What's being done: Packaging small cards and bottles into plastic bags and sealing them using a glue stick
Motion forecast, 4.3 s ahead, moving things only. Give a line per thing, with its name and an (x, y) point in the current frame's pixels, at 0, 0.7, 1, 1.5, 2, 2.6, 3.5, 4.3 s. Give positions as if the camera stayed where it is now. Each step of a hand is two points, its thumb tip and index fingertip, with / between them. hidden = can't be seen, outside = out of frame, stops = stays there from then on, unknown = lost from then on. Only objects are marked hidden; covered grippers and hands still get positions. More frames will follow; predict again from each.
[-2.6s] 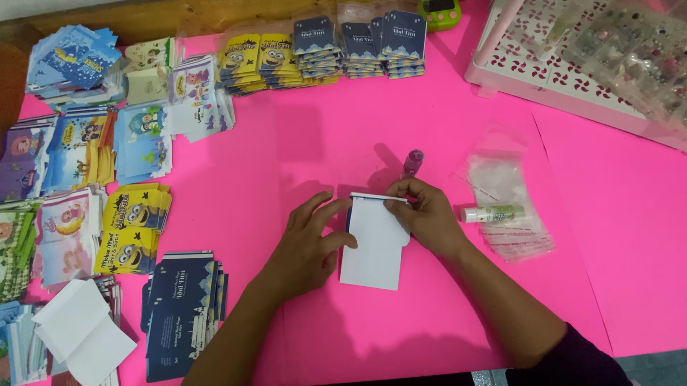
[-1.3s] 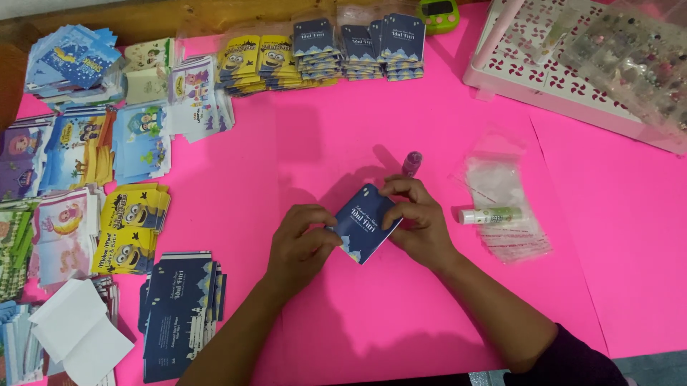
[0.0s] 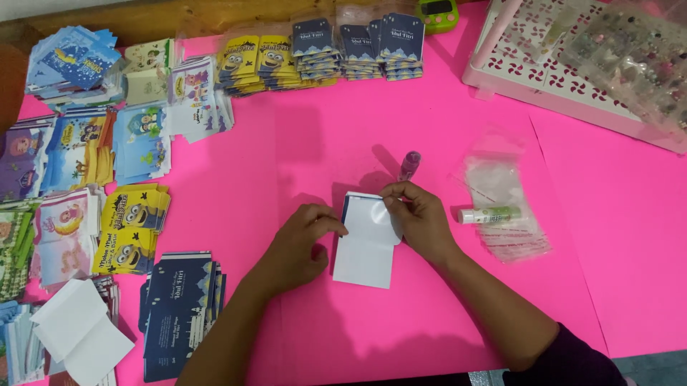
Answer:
stack of navy Idul Fitri envelopes: (366, 237) (359, 227) (358, 229) (358, 231) (361, 232) (360, 222) (354, 206) (355, 199)
left hand: (320, 249)/(340, 233) (342, 234)/(333, 229) (339, 233)/(331, 234) (334, 225)/(331, 214) (329, 222)/(331, 222) (325, 218)/(328, 220) (333, 229)/(332, 235) (336, 227)/(334, 225)
right hand: (389, 202)/(380, 197) (387, 214)/(372, 211) (387, 215)/(364, 213) (373, 224)/(368, 204) (371, 226)/(370, 199) (368, 233)/(374, 187) (369, 215)/(369, 194) (368, 220)/(366, 199)

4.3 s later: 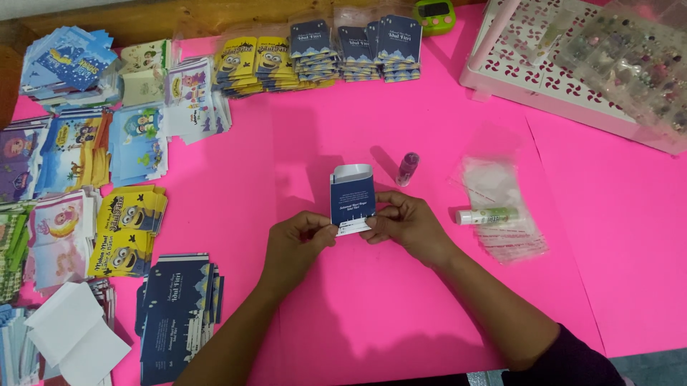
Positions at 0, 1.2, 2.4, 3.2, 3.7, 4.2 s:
stack of navy Idul Fitri envelopes: (353, 200) (346, 212) (365, 233) (372, 227) (366, 238) (368, 245)
left hand: (334, 228)/(332, 226) (348, 245)/(344, 252) (347, 253)/(343, 262) (358, 259)/(354, 263) (350, 251)/(346, 253) (350, 249)/(342, 259)
right hand: (366, 221)/(364, 201) (382, 215)/(379, 204) (383, 214)/(383, 216) (397, 206)/(394, 209) (386, 214)/(382, 216) (384, 213)/(383, 226)

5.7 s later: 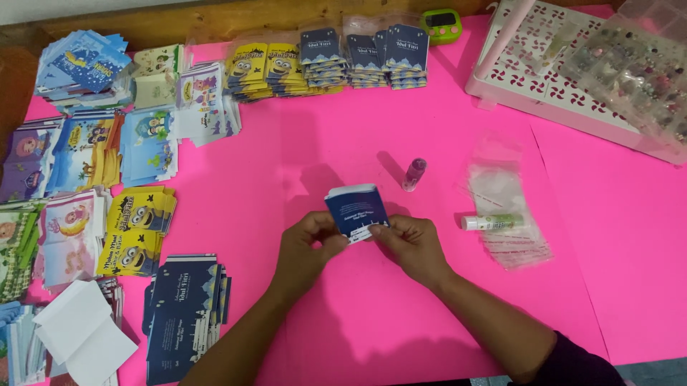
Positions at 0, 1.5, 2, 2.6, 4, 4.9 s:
stack of navy Idul Fitri envelopes: (357, 212) (366, 214) (366, 220) (351, 228) (355, 240) (361, 229)
left hand: (349, 239)/(341, 224) (340, 235)/(340, 233) (370, 264)/(357, 240) (331, 224)/(335, 234) (330, 221)/(331, 225) (348, 238)/(347, 237)
right hand: (373, 228)/(374, 241) (385, 215)/(413, 208) (375, 232)/(384, 233) (371, 228)/(369, 227) (369, 225)/(369, 228) (383, 219)/(384, 220)

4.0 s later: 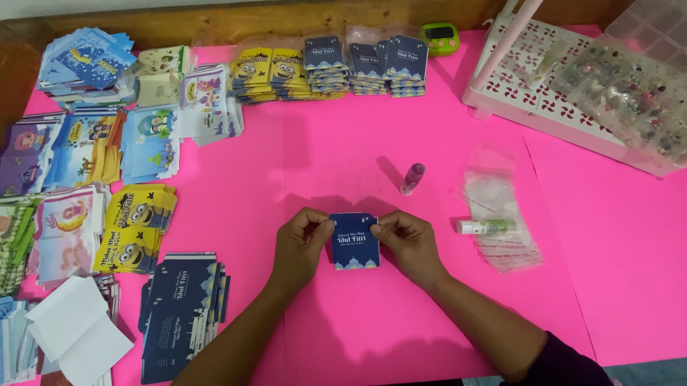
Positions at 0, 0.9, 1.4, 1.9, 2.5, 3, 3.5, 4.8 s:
stack of navy Idul Fitri envelopes: (354, 240) (360, 229) (343, 229) (345, 230) (347, 231) (353, 235) (337, 220) (335, 215)
clear plastic bag: hidden hidden hidden (484, 181) (535, 136) (373, 236) (369, 250) (399, 285)
left hand: (330, 221)/(331, 225) (347, 238)/(346, 237) (331, 232)/(331, 239) (333, 234)/(332, 239) (336, 235)/(336, 241) (342, 241)/(342, 256) (338, 229)/(335, 234) (333, 232)/(337, 220)
right hand: (368, 226)/(368, 229) (381, 221)/(382, 222) (502, 190)/(510, 177) (497, 192)/(506, 178) (527, 160)/(554, 142) (419, 252)/(385, 241) (388, 234)/(377, 237) (384, 262)/(376, 248)

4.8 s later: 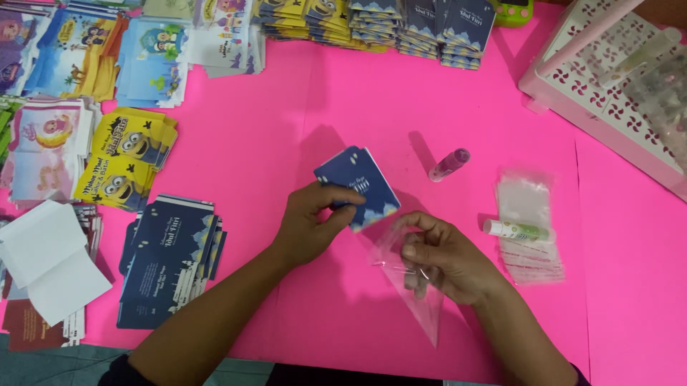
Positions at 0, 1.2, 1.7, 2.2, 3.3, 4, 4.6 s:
stack of navy Idul Fitri envelopes: (357, 189) (367, 201) (370, 202) (368, 212) (358, 234) (354, 230) (357, 236)
clear plastic bag: (413, 277) (392, 260) (397, 271) (402, 266) (407, 273) (405, 274) (398, 267)
left hand: (352, 207)/(360, 195) (353, 212)/(372, 210) (354, 210)/(352, 161) (351, 216)/(355, 184) (359, 236)/(366, 229) (352, 227)/(359, 210) (355, 235)/(365, 210)
right hand: (402, 250)/(394, 232) (385, 250)/(385, 239) (384, 243)/(388, 238) stops

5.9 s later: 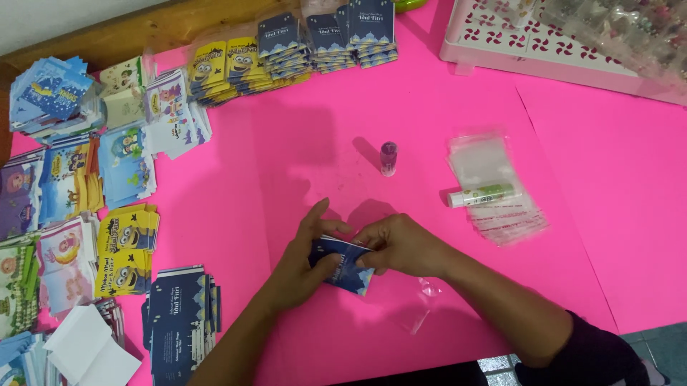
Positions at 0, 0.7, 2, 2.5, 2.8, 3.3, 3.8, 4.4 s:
stack of navy Idul Fitri envelopes: (342, 264) (352, 245) (360, 242) (359, 247) (361, 247) (361, 250) (363, 257) (364, 259)
clear plastic bag: (395, 289) (388, 284) (378, 262) (376, 262) (376, 262) (374, 263) (377, 267) (379, 269)
left hand: (336, 256)/(327, 203) (325, 231)/(325, 221) (334, 241)/(331, 227) (324, 233)/(326, 227) (335, 241)/(328, 228) (333, 237)/(328, 241) (342, 250)/(339, 225) (340, 255)/(329, 244)
right hand: (360, 266)/(350, 255) (359, 255)/(344, 229) (357, 252)/(349, 235) (357, 261)/(342, 203) (359, 261)/(343, 210) (359, 255)/(344, 211) (359, 266)/(340, 223) (361, 269)/(342, 228)

